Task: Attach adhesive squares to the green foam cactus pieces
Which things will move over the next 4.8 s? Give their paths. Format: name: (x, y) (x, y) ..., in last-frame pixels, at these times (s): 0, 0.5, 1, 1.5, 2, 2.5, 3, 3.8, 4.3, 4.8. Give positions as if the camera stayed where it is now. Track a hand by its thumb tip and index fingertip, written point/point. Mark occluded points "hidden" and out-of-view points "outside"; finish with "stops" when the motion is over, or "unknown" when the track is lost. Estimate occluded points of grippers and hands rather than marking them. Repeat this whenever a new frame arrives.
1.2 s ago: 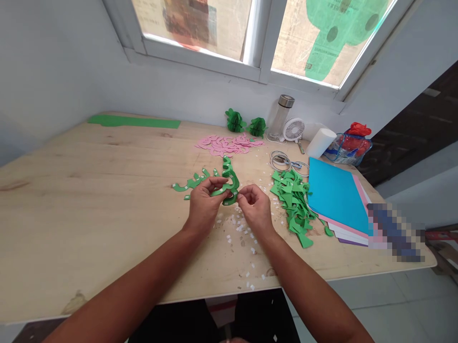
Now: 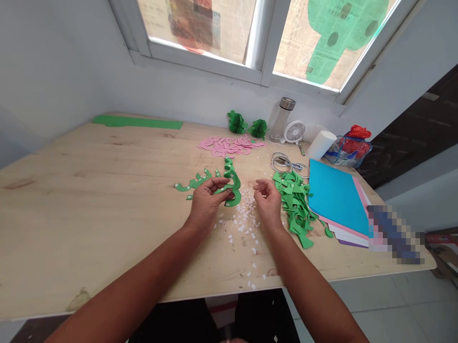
left hand: (236, 189)/(228, 184) (239, 190)/(232, 185) (241, 194)/(238, 182) (238, 189)/(235, 188) (238, 189)/(234, 191) (237, 189)/(233, 191) (237, 188)/(233, 192) (235, 189)/(232, 192) (235, 189)/(231, 184) (236, 189)/(236, 185)
right hand: (257, 191)/(255, 186) (236, 198)/(236, 194) (242, 194)/(244, 195) (243, 194)/(244, 194) (241, 197)/(241, 194) (239, 197)/(240, 195) (239, 197)/(241, 196) (237, 197)/(239, 198) stops

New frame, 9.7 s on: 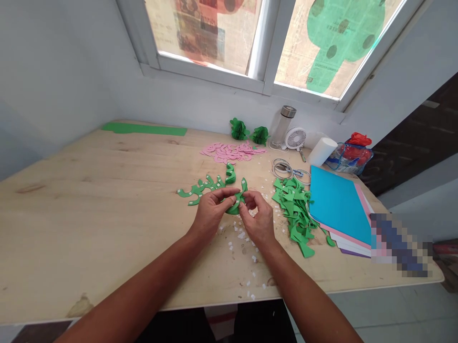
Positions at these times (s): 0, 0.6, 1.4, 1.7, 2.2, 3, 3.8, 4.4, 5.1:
right hand: (242, 205)/(241, 198) (242, 204)/(242, 198) (242, 205)/(242, 198) (242, 205)/(242, 197) (241, 205)/(241, 197) (245, 204)/(240, 198) (240, 206)/(241, 200) (239, 206)/(241, 207) (242, 204)/(242, 211)

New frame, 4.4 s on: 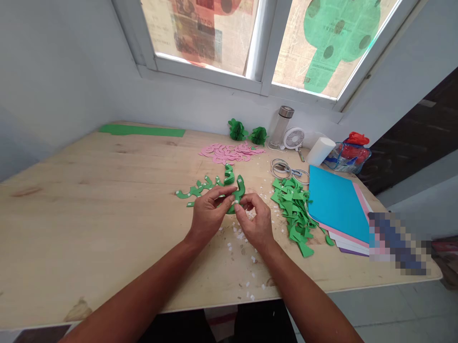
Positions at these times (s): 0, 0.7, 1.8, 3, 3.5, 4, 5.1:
right hand: (237, 207)/(240, 208) (241, 205)/(241, 212) (243, 207)/(245, 212) (244, 206)/(247, 213) (243, 206)/(246, 213) (241, 207)/(244, 213) (236, 204)/(240, 194)

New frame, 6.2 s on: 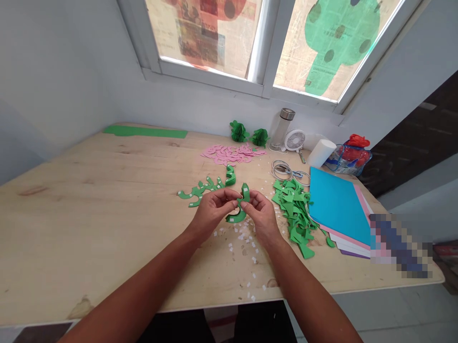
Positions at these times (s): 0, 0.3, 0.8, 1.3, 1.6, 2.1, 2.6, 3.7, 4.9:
curved green foam cactus piece: (242, 204) (242, 206) (243, 208) (243, 210) (239, 212) (239, 213) (238, 211) (235, 216) (235, 211)
left hand: (243, 203)/(241, 200) (243, 204)/(241, 202) (244, 206)/(243, 205) (242, 204)/(241, 204) (242, 200)/(237, 198) (242, 201)/(237, 200) (241, 201)/(237, 199) (239, 199)/(239, 200) (236, 197)/(230, 201)
right hand: (240, 203)/(242, 195) (242, 201)/(242, 197) (245, 197)/(244, 196) (244, 198)/(243, 200) (239, 202)/(238, 203) (240, 203)/(240, 206) (240, 204)/(239, 204) (235, 207)/(235, 207) (235, 209)/(233, 211)

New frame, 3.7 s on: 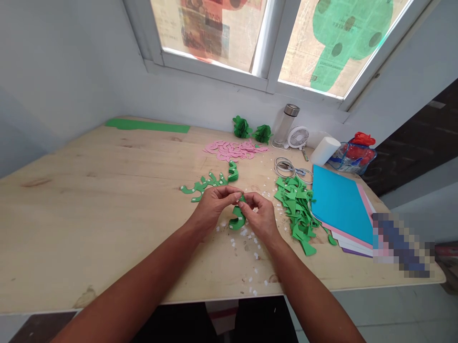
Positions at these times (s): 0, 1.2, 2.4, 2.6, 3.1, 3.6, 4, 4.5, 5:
curved green foam cactus piece: (238, 212) (238, 207) (241, 197) stops
left hand: (243, 195)/(242, 196) (240, 193)/(233, 197) (245, 199)/(243, 198) (244, 199)/(243, 195) (243, 196)/(243, 194) (242, 194)/(243, 193) (244, 196)/(244, 196) stops

